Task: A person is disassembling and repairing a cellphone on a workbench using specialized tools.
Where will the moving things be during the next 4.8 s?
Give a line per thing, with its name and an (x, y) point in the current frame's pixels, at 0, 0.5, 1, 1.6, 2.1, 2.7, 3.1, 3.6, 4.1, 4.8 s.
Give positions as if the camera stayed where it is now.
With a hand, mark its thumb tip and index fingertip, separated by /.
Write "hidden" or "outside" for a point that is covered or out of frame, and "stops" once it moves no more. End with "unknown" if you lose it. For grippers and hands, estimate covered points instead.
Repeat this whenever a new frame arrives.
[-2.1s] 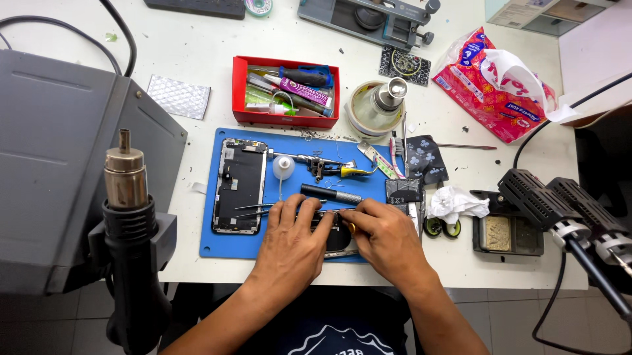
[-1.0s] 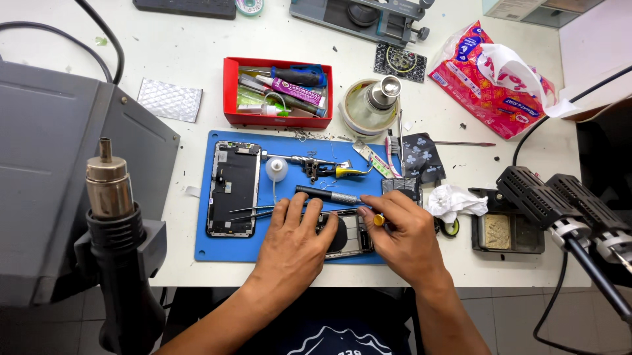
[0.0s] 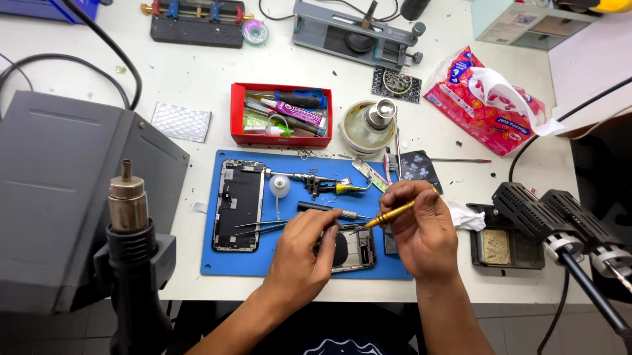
gold precision screwdriver: (393, 213) (381, 209) (377, 214) (375, 216) (372, 217) (377, 219) stops
left hand: (334, 230)/(342, 214) (328, 225)/(338, 217) (333, 229)/(334, 233) (310, 214)/(316, 217) (306, 215)/(312, 216) (310, 215)/(316, 215) (301, 210)/(318, 213) (311, 212)/(316, 215) (310, 210)/(317, 218) (313, 210)/(323, 216)
right hand: (428, 192)/(401, 198) (403, 203)/(389, 190) (395, 206)/(384, 198) (399, 219)/(389, 209) (395, 219)/(388, 213) (397, 224)/(391, 217) stops

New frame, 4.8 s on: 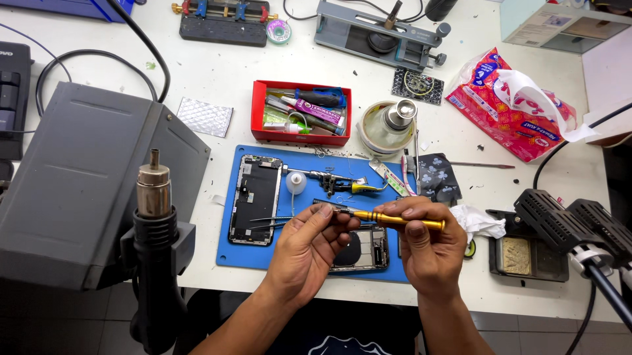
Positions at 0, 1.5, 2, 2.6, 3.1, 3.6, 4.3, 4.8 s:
gold precision screwdriver: (394, 220) (393, 231) (390, 231) (388, 232) (384, 234) (385, 233) (381, 231) (364, 224)
left hand: (327, 208)/(337, 214) (350, 247)/(345, 227) (351, 248)/(345, 228) (350, 248)/(345, 228) (348, 245)/(346, 226) (350, 244)/(344, 229) (348, 243)/(342, 229) (346, 244)/(341, 224)
right hand: (414, 223)/(407, 218) (394, 237)/(400, 227) (391, 236)/(396, 228) (389, 238)/(393, 228) (386, 241)/(392, 231) (387, 240)/(391, 231) (377, 237)/(385, 223) (367, 233)/(363, 211)

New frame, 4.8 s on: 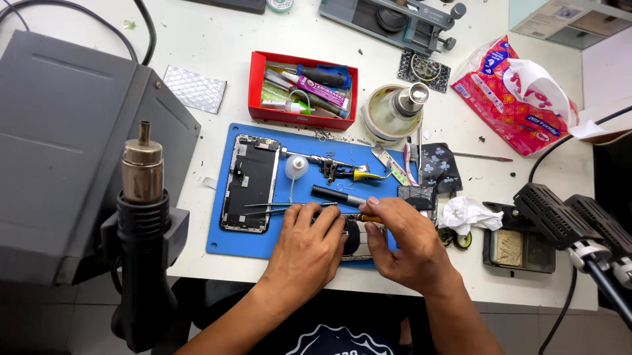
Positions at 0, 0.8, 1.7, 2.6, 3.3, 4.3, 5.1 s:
left hand: (346, 236)/(341, 216) (346, 239)/(340, 219) (345, 241)/(339, 224) (341, 245)/(338, 224) (342, 248)/(339, 224) (338, 248)/(335, 228) (332, 246)/(328, 243)

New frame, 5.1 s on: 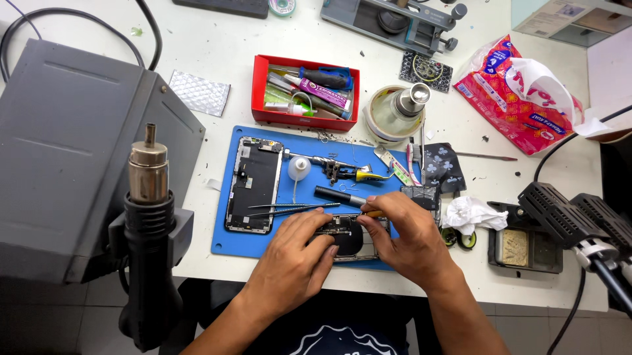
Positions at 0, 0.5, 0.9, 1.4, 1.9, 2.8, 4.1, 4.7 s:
gold precision screwdriver: (373, 214) (374, 217) (401, 207) (405, 208) (358, 224) (335, 247) (334, 254) (340, 251)
left hand: (334, 246)/(330, 244) (332, 246)/(329, 241) (324, 245)/(324, 230) (327, 245)/(325, 230) (324, 242)/(324, 226) (305, 240)/(316, 227) (300, 243)/(322, 230) (304, 251)/(321, 232)
right hand: (363, 220)/(370, 203) (364, 222)/(372, 208) (379, 223)/(435, 169) (386, 219)/(383, 198) (359, 231)/(350, 221) (343, 246)/(330, 229) (347, 257)/(329, 228) (350, 254)/(329, 221)

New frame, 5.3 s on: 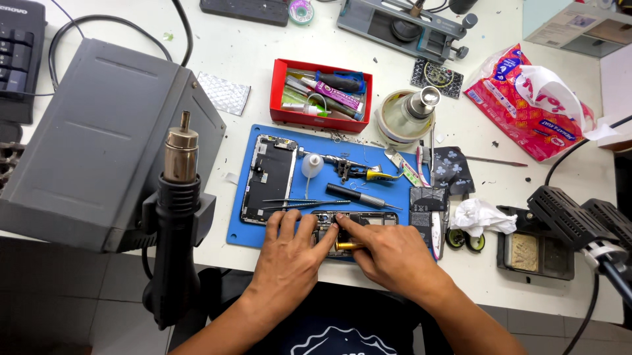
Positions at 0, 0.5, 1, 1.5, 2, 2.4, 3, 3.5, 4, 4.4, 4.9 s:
gold precision screwdriver: (349, 246) (379, 223) (373, 217) (363, 225) (371, 201) (351, 190) (355, 198) stops
left hand: (309, 246)/(334, 222) (306, 243)/(336, 222) (320, 252)/(322, 221) (326, 259)/(320, 213) (323, 261)/(317, 219) (309, 236)/(306, 238) (301, 226)/(304, 226) (318, 234)/(304, 250) (330, 238)/(333, 219) (327, 239)/(324, 217) (323, 237)/(322, 217)
right hand: (358, 249)/(337, 216) (377, 232)/(364, 203) (371, 243)/(368, 214) (365, 263)/(363, 214) (385, 218)/(372, 192) (367, 197)/(360, 187) (370, 203)/(369, 195) (369, 207)/(371, 198) (375, 196)/(373, 183) (359, 177)/(361, 163) (361, 180)/(366, 170)

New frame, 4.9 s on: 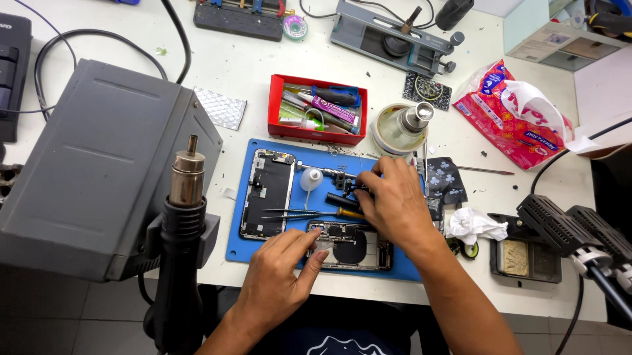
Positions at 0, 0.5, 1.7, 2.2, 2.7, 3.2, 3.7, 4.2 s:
small black flex cable part: (355, 185) (362, 188) (352, 183) (345, 193) (324, 223) (328, 234) (326, 237) (318, 254)
left hand: (325, 253)/(323, 232) (348, 232)/(343, 211) (343, 188)/(343, 163) (338, 197)/(331, 163) (323, 228)/(318, 196) (321, 238)/(313, 203) (310, 243)/(305, 215) (297, 248)/(295, 226)
right hand: (357, 192)/(361, 183) (363, 193)/(367, 188) (368, 192)/(364, 186) (369, 190)/(365, 178) (363, 195)/(365, 187) (342, 243)/(340, 234) (339, 251)/(337, 244) (330, 256)/(322, 258)

